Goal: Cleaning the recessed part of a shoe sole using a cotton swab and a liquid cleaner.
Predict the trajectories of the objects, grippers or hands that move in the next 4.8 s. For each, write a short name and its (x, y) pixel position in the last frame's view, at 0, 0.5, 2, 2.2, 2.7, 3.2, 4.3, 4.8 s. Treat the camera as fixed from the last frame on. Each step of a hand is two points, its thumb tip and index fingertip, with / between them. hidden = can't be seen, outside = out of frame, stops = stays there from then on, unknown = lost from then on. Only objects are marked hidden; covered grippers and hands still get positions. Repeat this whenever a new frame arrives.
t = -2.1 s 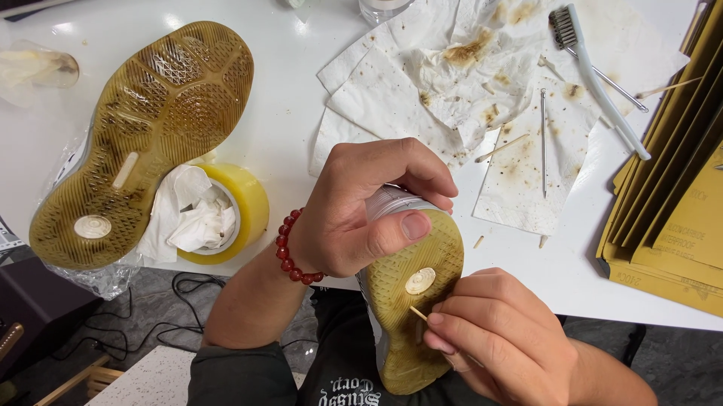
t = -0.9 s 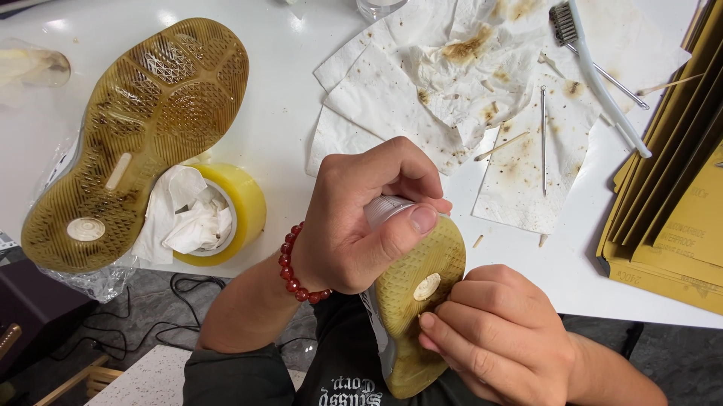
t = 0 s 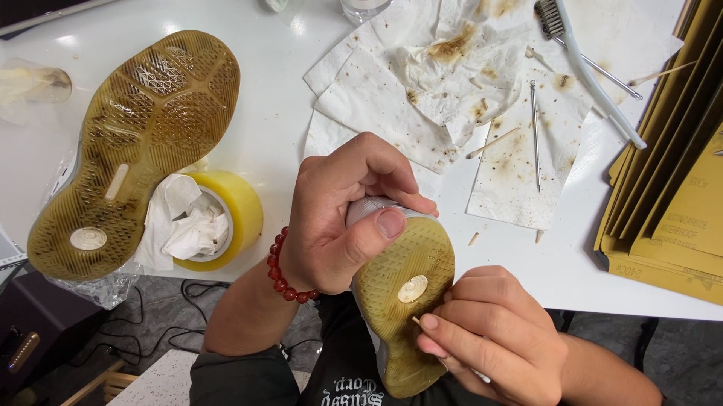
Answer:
wooden cotton swab: (451, 348) (440, 350) (467, 353) (449, 353) (436, 357) (437, 355) (454, 348) (446, 346)
right hand: (414, 331)/(428, 313) (402, 324)/(416, 312) (425, 333)/(443, 315) (412, 339)/(425, 318) (402, 331)/(415, 323) (403, 332)/(416, 320) (420, 338)/(433, 315) (410, 320)/(427, 305)

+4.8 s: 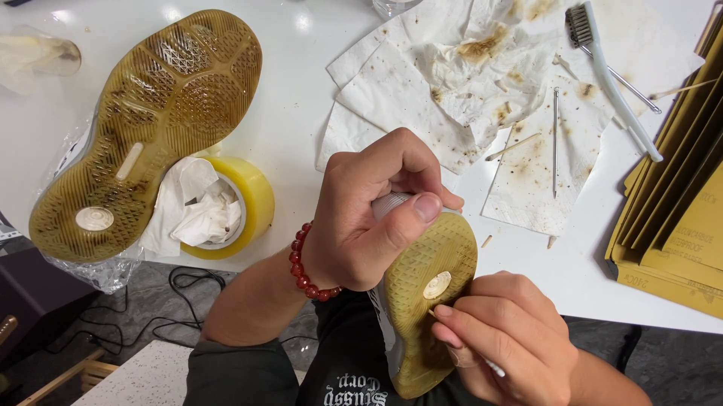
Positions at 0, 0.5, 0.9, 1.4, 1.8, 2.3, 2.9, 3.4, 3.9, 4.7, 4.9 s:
white sneaker with gum sole: (421, 295) (420, 296) (427, 296) (430, 298) (428, 300) (417, 300) (418, 300) (418, 298) (427, 296) (415, 307) (414, 309)
wooden cotton swab: (465, 343) (458, 348) (473, 343) (490, 332) (491, 343) (471, 326) (462, 334) (495, 339) (463, 337) (453, 347) (464, 343)
left hand: (426, 199)/(427, 201) (428, 204)/(426, 207) (424, 197)/(419, 200) (416, 198)/(426, 189) (408, 199)/(426, 193) (415, 202)/(414, 201) (425, 204)/(420, 201) (416, 208)/(417, 194) (424, 202)/(427, 191) (426, 222)/(414, 210) (431, 215)/(418, 204)
right hand: (428, 316)/(447, 302) (429, 304)/(443, 302) (441, 329)/(450, 306) (459, 321)/(467, 303) (458, 338)/(462, 314) (457, 325)/(460, 311) (451, 328)/(445, 316) (501, 359)/(497, 334) (452, 337)/(460, 318) (447, 338)/(455, 323) (478, 377)/(451, 315)

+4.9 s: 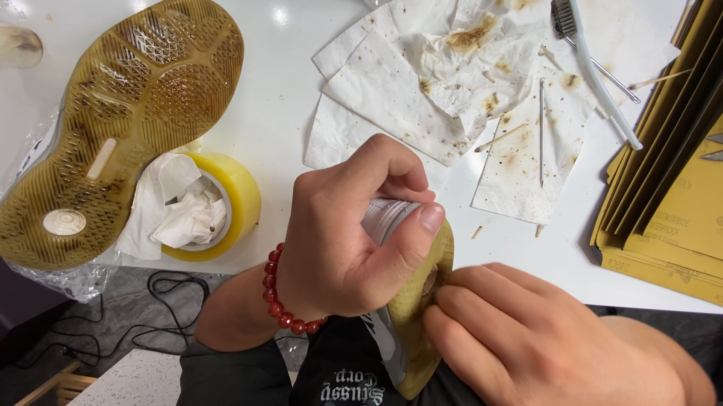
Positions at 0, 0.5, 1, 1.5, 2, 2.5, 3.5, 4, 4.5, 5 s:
white sneaker with gum sole: (413, 304) (414, 294) (417, 294) (424, 289) (424, 294) (421, 293) (416, 300) stops
wooden cotton swab: (462, 336) (494, 323) (462, 337) (447, 336) (452, 324) (454, 325) (475, 297) (474, 298) (480, 267) (483, 291)
left hand: (429, 206)/(415, 195) (406, 198)/(397, 188) (409, 208)/(402, 191) (394, 206)/(403, 183) (405, 206)/(412, 179) (397, 205)/(408, 175) (394, 222)/(407, 191) (395, 219)/(402, 194) (399, 203)/(409, 184) (393, 203)/(402, 177)
right hand: (476, 369)/(448, 308) (479, 331)/(482, 308) (440, 340)/(449, 319) (431, 339)/(440, 315) (445, 332)/(439, 318) (442, 328)/(444, 312) (464, 291)/(473, 279) (458, 293)/(470, 279) (479, 275)/(466, 274) (462, 281)/(478, 269)

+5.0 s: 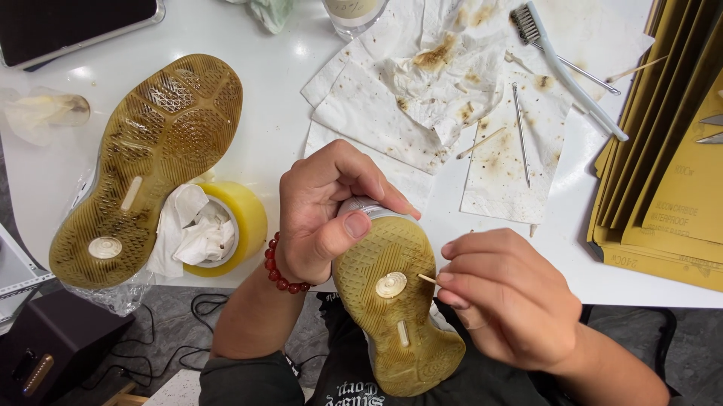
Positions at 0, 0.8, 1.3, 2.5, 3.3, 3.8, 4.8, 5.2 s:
wooden cotton swab: (454, 291) (463, 274) (446, 306) (475, 297) (454, 304) (455, 266) (475, 295) (473, 297)
left hand: (361, 215)/(375, 192) (364, 214)/(376, 193) (367, 215)/(379, 197) (351, 218)/(368, 199) (378, 228)/(381, 212) (369, 229)/(372, 214) (360, 220)/(366, 206) (353, 233)/(368, 212)
right hand: (436, 283)/(447, 271) (456, 277)/(449, 270) (430, 289)/(443, 278) (463, 298)/(459, 281) (433, 279)/(442, 271) (446, 281)/(440, 280) (457, 293)/(456, 273) (453, 300)/(451, 282)

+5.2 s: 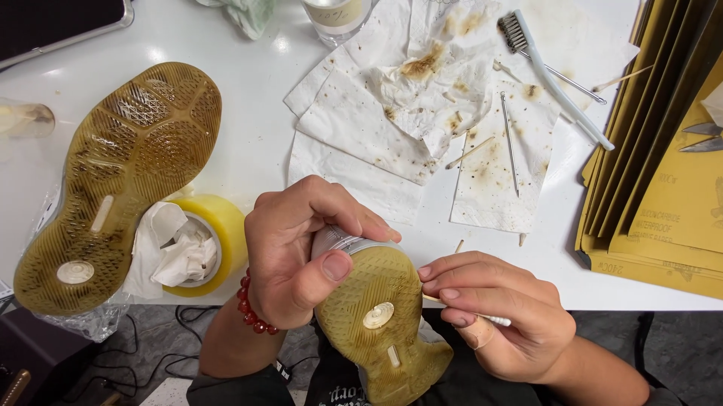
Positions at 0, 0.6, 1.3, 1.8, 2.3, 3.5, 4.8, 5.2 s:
white sneaker with gum sole: (376, 319) (382, 314) (373, 313) (370, 317) (372, 320) (356, 314) (333, 347) (311, 309)
wooden cotton swab: (467, 309) (441, 301) (477, 273) (454, 294) hidden (539, 239) (491, 195) (490, 202)
left hand: (342, 251)/(357, 226) (363, 246)/(364, 228) (330, 241)/(340, 222) (324, 253)/(338, 228) (336, 268)/(340, 244) (207, 330)/(259, 275) (219, 316)/(299, 232) (185, 166)/(277, 137)
right hand: (446, 312)/(443, 294) (448, 318)/(432, 277) (465, 282)/(456, 273) (442, 302)/(431, 285) (451, 271)/(448, 254) (533, 238)/(522, 229) (484, 203)/(471, 179) (445, 256)/(437, 239)

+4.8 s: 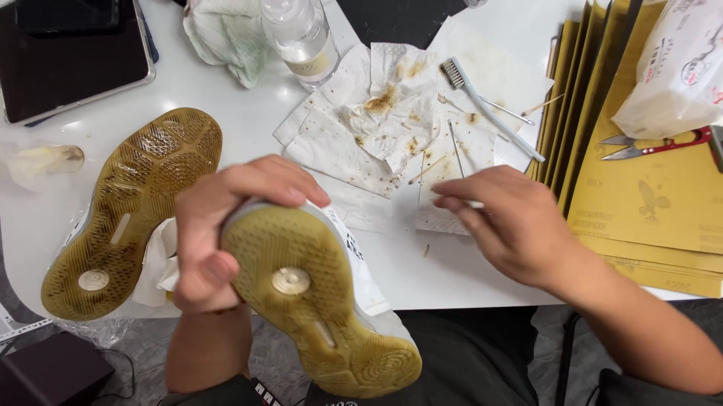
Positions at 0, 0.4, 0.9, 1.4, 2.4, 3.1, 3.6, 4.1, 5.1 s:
white sneaker with gum sole: (316, 299) (302, 277) (340, 284) (341, 273) (335, 259) (343, 265) (345, 264) (346, 262) (340, 262)
wooden cotton swab: (459, 201) (453, 201) (444, 203) (428, 203) (400, 245) (412, 252) (420, 239) (421, 249) (398, 262)
left hand: (231, 258)/(295, 212) (216, 154)/(282, 144) (300, 184)/(337, 180) (311, 194)/(340, 182) (325, 243)/(341, 198) (329, 247)/(352, 207) (332, 246)/(355, 205) (327, 243)/(356, 204) (337, 255)/(345, 213)
right hand: (453, 208)/(442, 188) (425, 258)/(417, 243) (422, 216)/(407, 207) (419, 206)/(413, 198) (386, 254)/(382, 230) (393, 263)/(389, 243) (404, 261)/(398, 253) (399, 263)/(398, 251) (392, 265)/(388, 244)

